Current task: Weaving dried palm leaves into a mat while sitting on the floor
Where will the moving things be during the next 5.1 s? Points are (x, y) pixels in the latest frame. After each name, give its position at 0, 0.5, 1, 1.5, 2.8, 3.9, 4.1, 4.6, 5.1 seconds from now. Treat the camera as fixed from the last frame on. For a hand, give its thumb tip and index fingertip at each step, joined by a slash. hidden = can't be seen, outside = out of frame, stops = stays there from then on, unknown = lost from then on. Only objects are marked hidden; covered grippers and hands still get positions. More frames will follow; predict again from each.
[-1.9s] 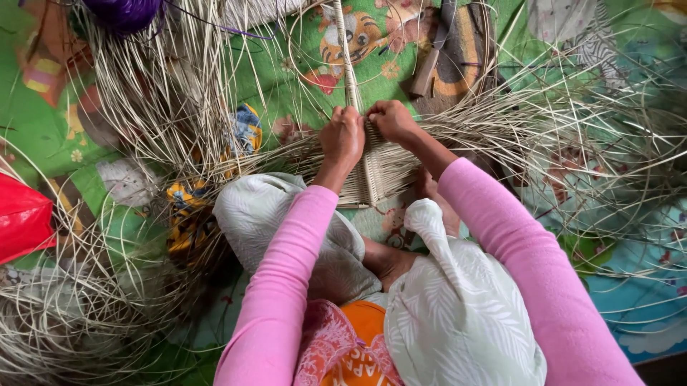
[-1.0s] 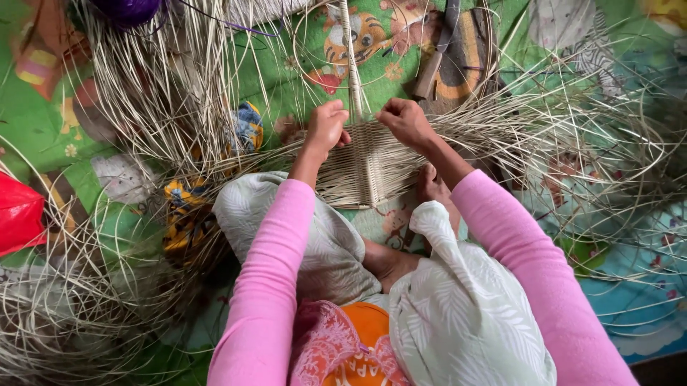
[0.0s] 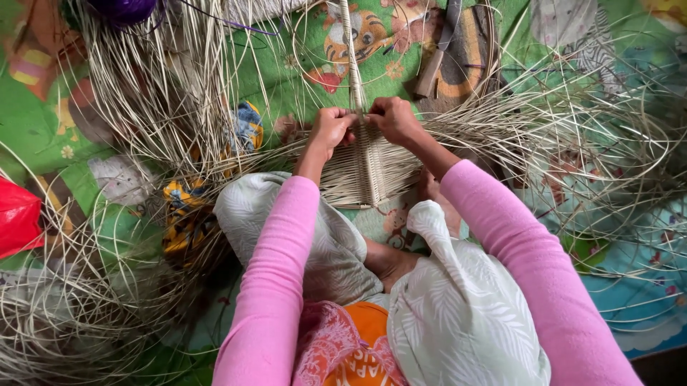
left hand: (357, 118)/(356, 117) (349, 116)/(347, 118) (337, 118)/(343, 118) (312, 127)/(310, 125) (355, 126)/(362, 114) (348, 122)/(350, 120) (353, 121)/(351, 123) (365, 122)/(353, 124) (365, 122)/(352, 124)
right hand: (366, 119)/(369, 120) (367, 115)/(372, 114) (381, 109)/(383, 112) (375, 117)/(378, 118) (376, 119)/(377, 117) (381, 118)/(384, 119) (380, 114)/(382, 117) (377, 120)/(382, 121) (372, 124)/(369, 102)

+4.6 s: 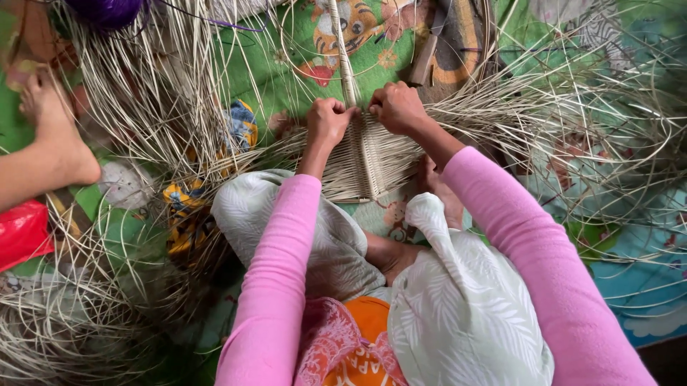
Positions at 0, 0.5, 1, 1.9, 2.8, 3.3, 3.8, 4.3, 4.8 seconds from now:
woven palm mat on hoop frame: (366, 153) (366, 152) (366, 152) (367, 152) (367, 151) (367, 151) (364, 150) (367, 150) (358, 171)
left hand: (358, 113)/(345, 115) (358, 112)/(345, 116) (326, 126)/(329, 133) (331, 114)/(340, 113) (350, 107)/(351, 113) (335, 120)/(337, 128) (309, 115)/(301, 103) (351, 108)/(348, 96) (315, 125)/(312, 113)
right hand: (370, 109)/(375, 110) (364, 115)/(360, 92) (364, 113)/(362, 93) (365, 112)/(364, 95) (367, 109)/(365, 92) (365, 109)/(365, 92) (372, 94)/(374, 78) (370, 110)/(369, 90) (396, 168)/(401, 157)

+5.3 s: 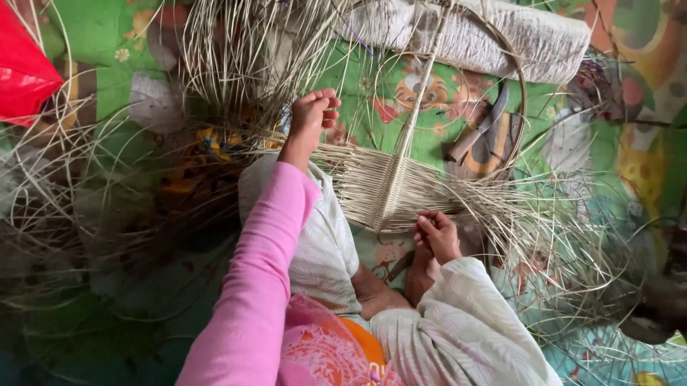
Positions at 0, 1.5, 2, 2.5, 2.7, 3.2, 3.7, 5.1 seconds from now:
left hand: (325, 100)/(332, 92) (331, 95)/(330, 93) (373, 20)/(371, 26) (370, 13)/(368, 8) (369, 23)/(368, 29) (370, 20)/(367, 29) (370, 15)/(369, 26) (398, 190)/(395, 192)
right hand: (422, 217)/(420, 213) (420, 215)/(418, 211) (421, 219)/(419, 214) (417, 223)/(415, 217) (416, 224)/(414, 217) (416, 225)/(414, 218) (418, 224)/(416, 218) (463, 201)/(464, 176)

